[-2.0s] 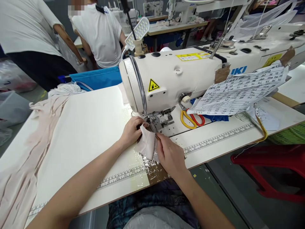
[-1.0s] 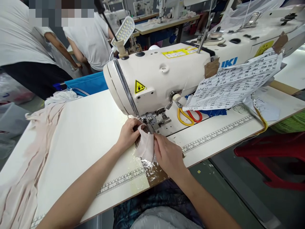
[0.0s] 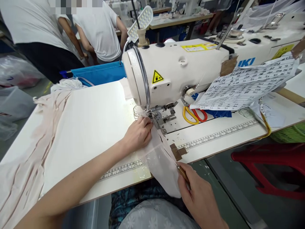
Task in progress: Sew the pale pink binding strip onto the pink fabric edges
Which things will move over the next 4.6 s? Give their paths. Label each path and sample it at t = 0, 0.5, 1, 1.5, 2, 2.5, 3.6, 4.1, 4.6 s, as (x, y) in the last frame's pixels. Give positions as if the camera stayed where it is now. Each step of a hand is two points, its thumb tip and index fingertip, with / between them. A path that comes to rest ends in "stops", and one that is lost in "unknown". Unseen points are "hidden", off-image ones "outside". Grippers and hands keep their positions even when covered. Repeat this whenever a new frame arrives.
pale pink fabric piece with binding: (161, 160) (160, 159) (159, 159) (158, 158) (158, 157) (153, 148) (142, 122) (138, 116) (136, 113)
wooden-handled awl: (183, 172) (183, 177) (181, 171) (178, 166) (173, 160) (168, 155) (174, 160) (188, 154) (188, 155)
left hand: (150, 130)/(153, 127) (152, 136)/(155, 127) (151, 134)/(155, 124) (152, 136)/(155, 125) (154, 138)/(156, 128) (152, 137)/(154, 126) (155, 138)/(156, 129) stops
right hand: (182, 173)/(175, 166) (183, 176)/(175, 167) (183, 173)/(174, 165) (180, 169)/(172, 163) (176, 164)/(169, 159) (172, 157)/(170, 164) (173, 161)/(172, 168) (185, 157)/(183, 164) (184, 157)/(184, 165)

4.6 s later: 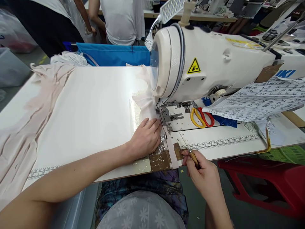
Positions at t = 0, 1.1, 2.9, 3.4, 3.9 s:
pale pink fabric piece with binding: (147, 104) (145, 95) (145, 90) stops
sheer pale pink fabric piece: hidden hidden (15, 136) (22, 156) outside
wooden-handled awl: (193, 156) (173, 148) hidden hidden hidden
pale pink binding strip: (172, 153) (163, 135) (165, 151) stops
left hand: (161, 136)/(162, 125) (158, 128)/(158, 120) (18, 158)/(23, 150) outside/(2, 165) (15, 168)/(32, 161)
right hand: (189, 157)/(187, 165) (168, 145)/(163, 138) unknown

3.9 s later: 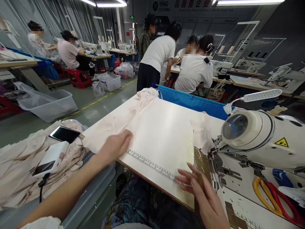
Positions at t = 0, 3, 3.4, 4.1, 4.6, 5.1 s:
sheer pale pink fabric piece: (123, 130) (210, 206) (211, 202) (220, 197) (228, 201) (224, 199)
wooden-handled awl: hidden hidden hidden hidden outside (261, 228)
left hand: (128, 138)/(130, 138) (210, 174)/(211, 160) (211, 176)/(212, 165) (214, 179)/(212, 167) (216, 180)/(213, 166) (211, 173)/(211, 165)

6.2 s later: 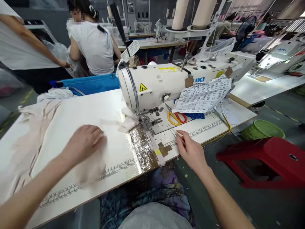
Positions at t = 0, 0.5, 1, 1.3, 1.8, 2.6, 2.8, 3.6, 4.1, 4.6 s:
pale pink fabric piece with binding: (129, 120) (129, 120) (129, 120) (129, 120) (129, 120) (129, 120) (129, 120) (131, 111) (121, 124) (78, 151)
sheer pale pink fabric piece: (93, 164) (60, 155) stops
wooden-handled awl: (179, 135) (171, 131) (164, 128) stops
red and yellow scissors: (176, 117) (176, 117) (192, 132) (196, 155) (189, 153) (181, 151) (187, 145) (192, 127) stops
pale pink binding strip: (157, 153) (158, 152) (157, 154) (156, 158) (153, 162) (145, 167) (142, 176) (99, 189) stops
left hand: (107, 136)/(105, 138) (160, 158)/(156, 157) (156, 158)/(157, 162) (154, 165)/(156, 167) (152, 162)/(152, 153) (154, 154)/(162, 158) (153, 160)/(161, 167) (133, 122)/(133, 120) (111, 122)/(112, 120) (46, 196)/(64, 172)
right hand: (178, 138)/(177, 133) (168, 124)/(167, 121) (190, 137)/(191, 134) (189, 161)/(199, 157) (180, 159)/(192, 156) (171, 164)/(185, 154) (176, 154)/(191, 149) (156, 137)/(158, 141) (112, 145)/(111, 145) (164, 126)/(166, 121)

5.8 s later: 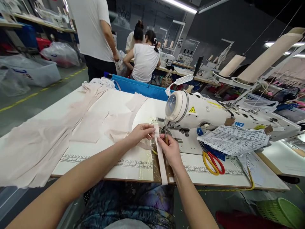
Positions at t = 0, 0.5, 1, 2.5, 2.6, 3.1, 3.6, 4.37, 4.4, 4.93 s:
wooden-handled awl: (166, 139) (165, 142) (168, 141) (165, 143) (165, 145) (169, 158) (189, 185) outside outside outside
pale pink binding strip: (161, 156) (157, 153) (160, 156) (149, 150) (146, 150) (142, 148) (175, 189) hidden hidden hidden
left hand: (159, 129)/(155, 131) (157, 127)/(154, 129) (158, 129)/(153, 131) (148, 118)/(148, 119) (145, 116)/(146, 117) (138, 109)/(137, 109) (190, 152)/(194, 150) outside outside outside
right hand: (157, 138)/(158, 138) (157, 140)/(158, 139) (160, 140)/(160, 140) (159, 143)/(156, 146) (158, 146)/(155, 147) (161, 158)/(158, 154) (180, 187)/(179, 185) outside outside outside

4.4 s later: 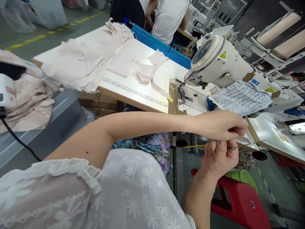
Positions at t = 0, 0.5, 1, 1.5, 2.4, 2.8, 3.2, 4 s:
wooden-handled awl: (233, 148) (234, 143) (229, 142) (225, 140) (227, 138) (211, 128) (195, 117) (195, 104)
pale pink binding strip: (242, 139) (209, 136) (203, 134) (190, 132) (180, 133) (195, 132) (186, 114) (188, 104)
left hand: (233, 135)/(231, 139) (163, 140)/(161, 142) (167, 136)/(167, 135) (151, 145)/(151, 142) outside (125, 192)/(133, 185) (187, 113)/(182, 115) (192, 101)/(183, 107)
right hand: (222, 138)/(222, 143) (216, 134)/(224, 139) (206, 136)/(212, 142) (211, 135)/(216, 140) (215, 132)/(220, 137) (216, 128)/(218, 134) (189, 115)/(185, 121) (191, 101)/(185, 109)

